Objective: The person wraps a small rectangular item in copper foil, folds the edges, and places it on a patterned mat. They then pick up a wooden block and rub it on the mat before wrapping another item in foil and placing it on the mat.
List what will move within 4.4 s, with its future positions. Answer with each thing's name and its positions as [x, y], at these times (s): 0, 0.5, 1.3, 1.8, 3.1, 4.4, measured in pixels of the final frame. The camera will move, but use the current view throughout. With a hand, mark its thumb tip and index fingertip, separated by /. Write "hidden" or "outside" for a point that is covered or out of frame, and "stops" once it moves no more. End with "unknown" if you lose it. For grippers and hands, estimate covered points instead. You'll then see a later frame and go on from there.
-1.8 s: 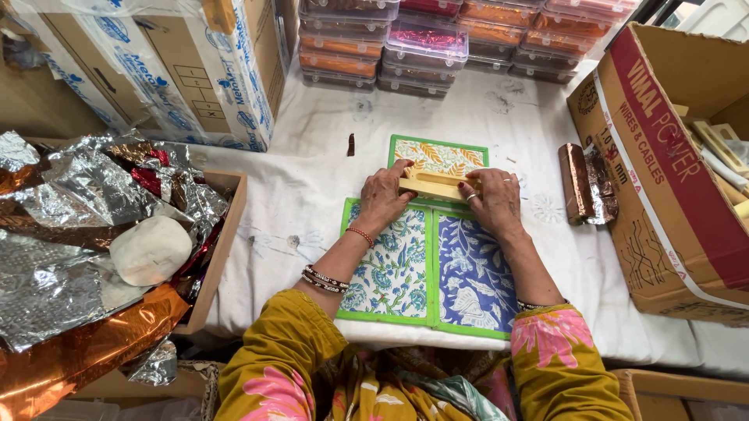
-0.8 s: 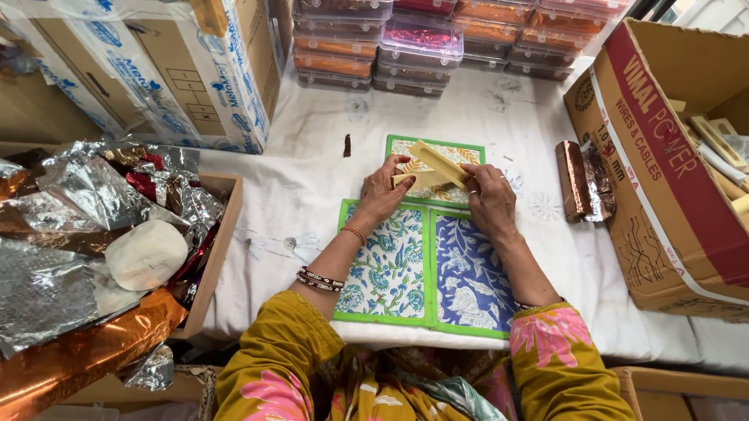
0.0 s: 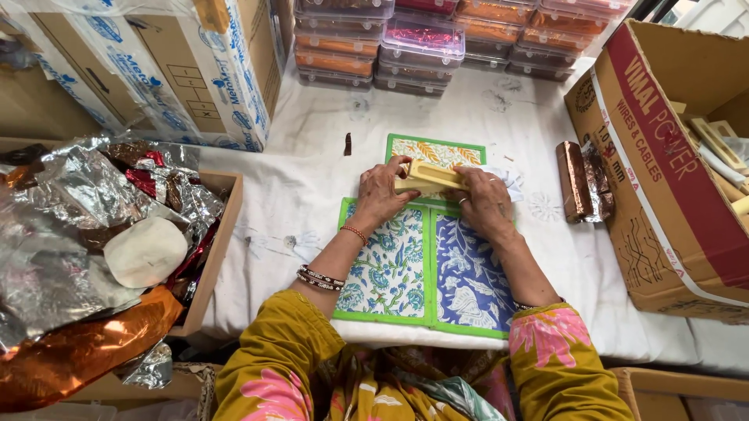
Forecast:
pale yellow wooden block: [431, 178] [428, 184] [433, 192] [428, 193] [436, 189] [433, 188]
small crumpled white cloth: [509, 184] [509, 184] [509, 184] [509, 184] [471, 173] [520, 176]
left hand: [419, 197]/[412, 166] [430, 201]/[413, 150] [427, 195]/[415, 183] [427, 193]/[412, 179] [423, 205]/[422, 161] [418, 196]/[426, 168]
right hand: [454, 196]/[454, 169] [455, 191]/[448, 169] [453, 184]/[454, 181] [447, 191]/[443, 180] [470, 173]/[467, 156] [446, 200]/[444, 176]

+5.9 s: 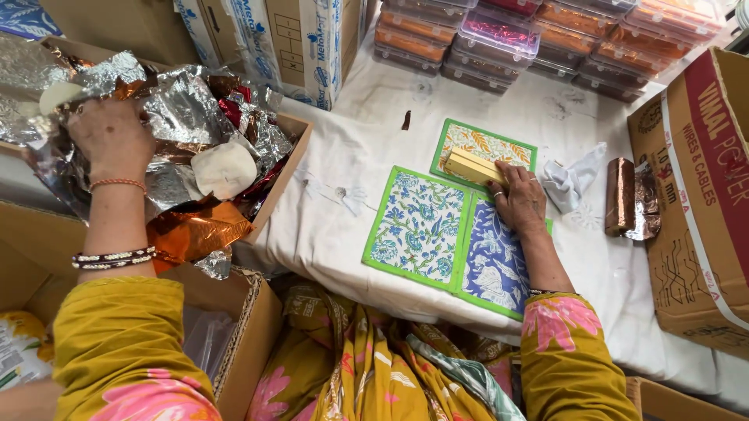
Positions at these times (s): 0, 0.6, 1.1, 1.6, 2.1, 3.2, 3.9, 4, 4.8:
pale yellow wooden block: [473, 167] [476, 167] [478, 168] [478, 167] [478, 166] [480, 165] [490, 168] [493, 168] [517, 167]
copper and silver foil sheet: [146, 134] [146, 134] [126, 118] [126, 123] [123, 120] [100, 72] [465, 132] [510, 157] [484, 139]
left hand: [146, 131]/[135, 122] [216, 141]/[199, 135] [139, 161]/[129, 151] [124, 156]/[118, 157] [138, 153]/[137, 154] [67, 60]/[68, 51] [467, 140]/[484, 102] [495, 144]/[515, 104] [447, 148]/[437, 114]
right hand: [491, 184]/[498, 162] [491, 185]/[501, 164] [491, 185]/[501, 163] [491, 185]/[501, 163] [491, 185]/[502, 163] [493, 184]/[502, 162] [496, 185]/[505, 160] [498, 187]/[507, 166] [513, 181]/[526, 159]

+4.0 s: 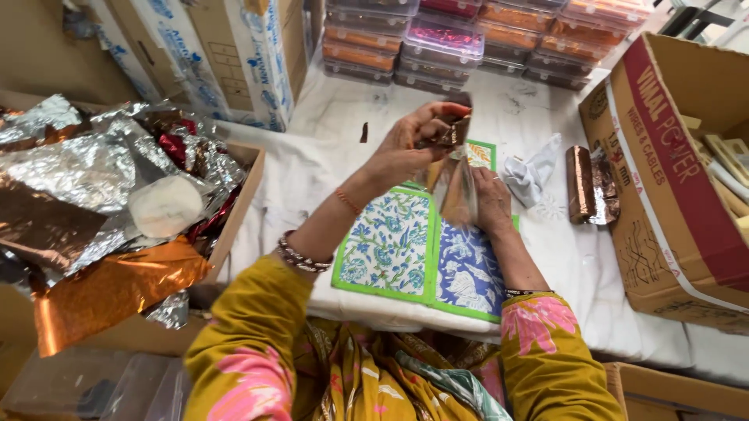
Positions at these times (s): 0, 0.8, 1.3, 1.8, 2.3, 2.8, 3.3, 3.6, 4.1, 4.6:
pale yellow wooden block: [454, 172] [477, 168] [512, 135] [474, 160] [473, 163] [474, 164] [477, 149] [484, 163] [498, 150] [472, 165]
copper and silver foil sheet: [453, 170] [437, 148] [454, 135] [440, 145] [436, 144] [437, 147] [449, 157] [469, 185] [452, 162] [451, 163]
left hand: [447, 152]/[460, 112] [407, 157]/[393, 125] [425, 180]/[429, 139] [412, 165]/[409, 153] [441, 177]/[440, 152] [421, 167]/[418, 146] [451, 198]/[446, 179] [460, 213]/[460, 199] [437, 188]/[430, 171] [416, 179]/[425, 153]
right hand: [462, 190]/[468, 168] [475, 182]/[484, 159] [516, 157]/[539, 144] [482, 181]/[497, 164] [480, 182]/[496, 164] [483, 183]/[497, 165] [485, 173]/[500, 153] [491, 181]/[506, 165] [501, 172]/[520, 158] [481, 182]/[491, 165]

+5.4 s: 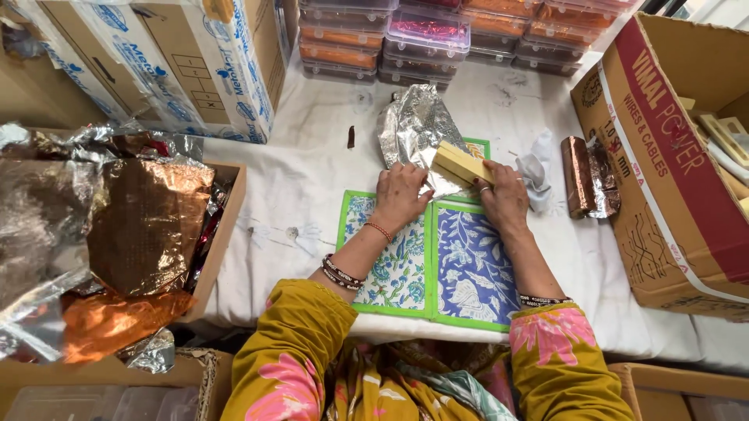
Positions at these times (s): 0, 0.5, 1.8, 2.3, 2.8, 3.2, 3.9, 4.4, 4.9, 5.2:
pale yellow wooden block: [462, 165] [448, 167] [448, 178] [444, 177] hidden hidden hidden hidden hidden hidden
copper and silver foil sheet: [421, 138] [445, 140] [445, 142] [447, 142] [443, 157] [449, 154] [446, 153] [446, 168] [442, 173] [445, 156]
left hand: [430, 191]/[422, 179] [405, 178]/[417, 146] [424, 180]/[423, 173] [421, 192]/[427, 169] [417, 164]/[414, 168] [435, 176]/[438, 167] [411, 190]/[430, 167] [418, 189]/[429, 171] [416, 185]/[415, 170] [418, 171]/[417, 169]
right hand: [477, 181]/[484, 162] [464, 183]/[468, 161] [457, 201]/[458, 169] [465, 188]/[459, 171] [468, 178]/[465, 175] [467, 177]/[464, 177] [479, 172]/[477, 166] [470, 183]/[472, 174] [466, 188]/[466, 173] [468, 179]/[463, 173]

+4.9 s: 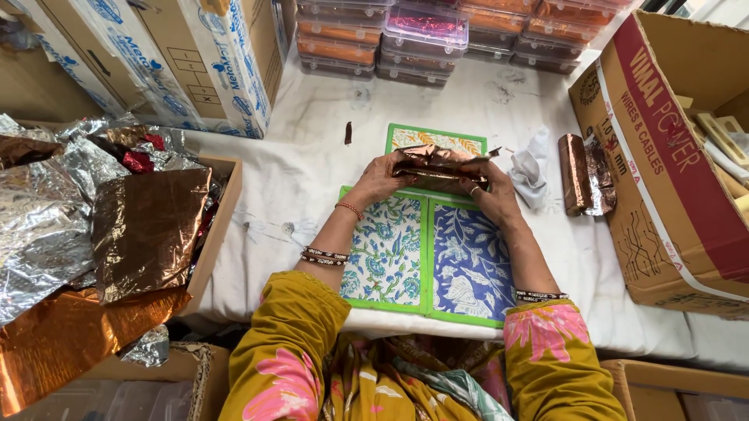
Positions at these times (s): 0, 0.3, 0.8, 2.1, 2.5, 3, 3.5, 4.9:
copper and silver foil sheet: [440, 168] [443, 152] [447, 162] [439, 163] [441, 164] [436, 167] [442, 169] [436, 175]
left hand: [414, 180]/[413, 166] [416, 166]/[415, 164] [413, 162]/[409, 156] [412, 169]/[402, 157] stops
right hand: [464, 184]/[464, 169] [465, 175]/[461, 168] [479, 169]/[482, 174] [470, 168]/[469, 176] [476, 167]/[477, 167] [465, 176]/[465, 170] [477, 170]/[481, 162] [464, 183]/[466, 167]

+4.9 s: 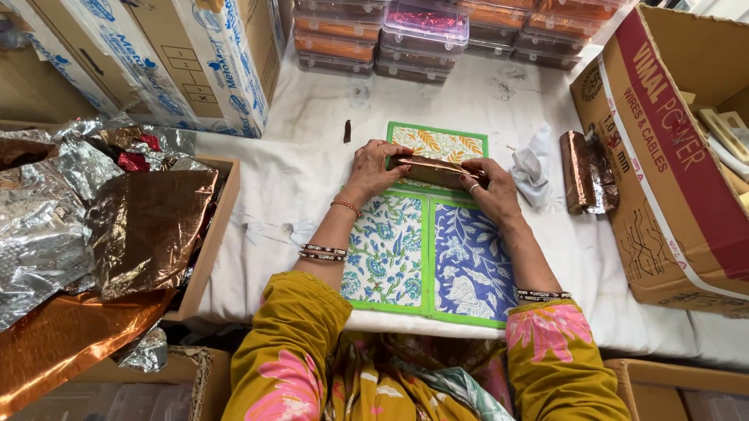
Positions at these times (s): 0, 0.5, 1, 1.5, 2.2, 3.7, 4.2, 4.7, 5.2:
left hand: [409, 171]/[409, 154] [412, 162]/[411, 151] [409, 170]/[411, 153] [409, 162]/[404, 154] [412, 167]/[407, 153] [411, 156]/[410, 150] [410, 158]/[410, 153] [396, 149]/[398, 149] [414, 168]/[402, 153]
right hand: [464, 179]/[466, 164] [468, 168]/[468, 163] [464, 177]/[465, 162] [473, 167]/[468, 159] stops

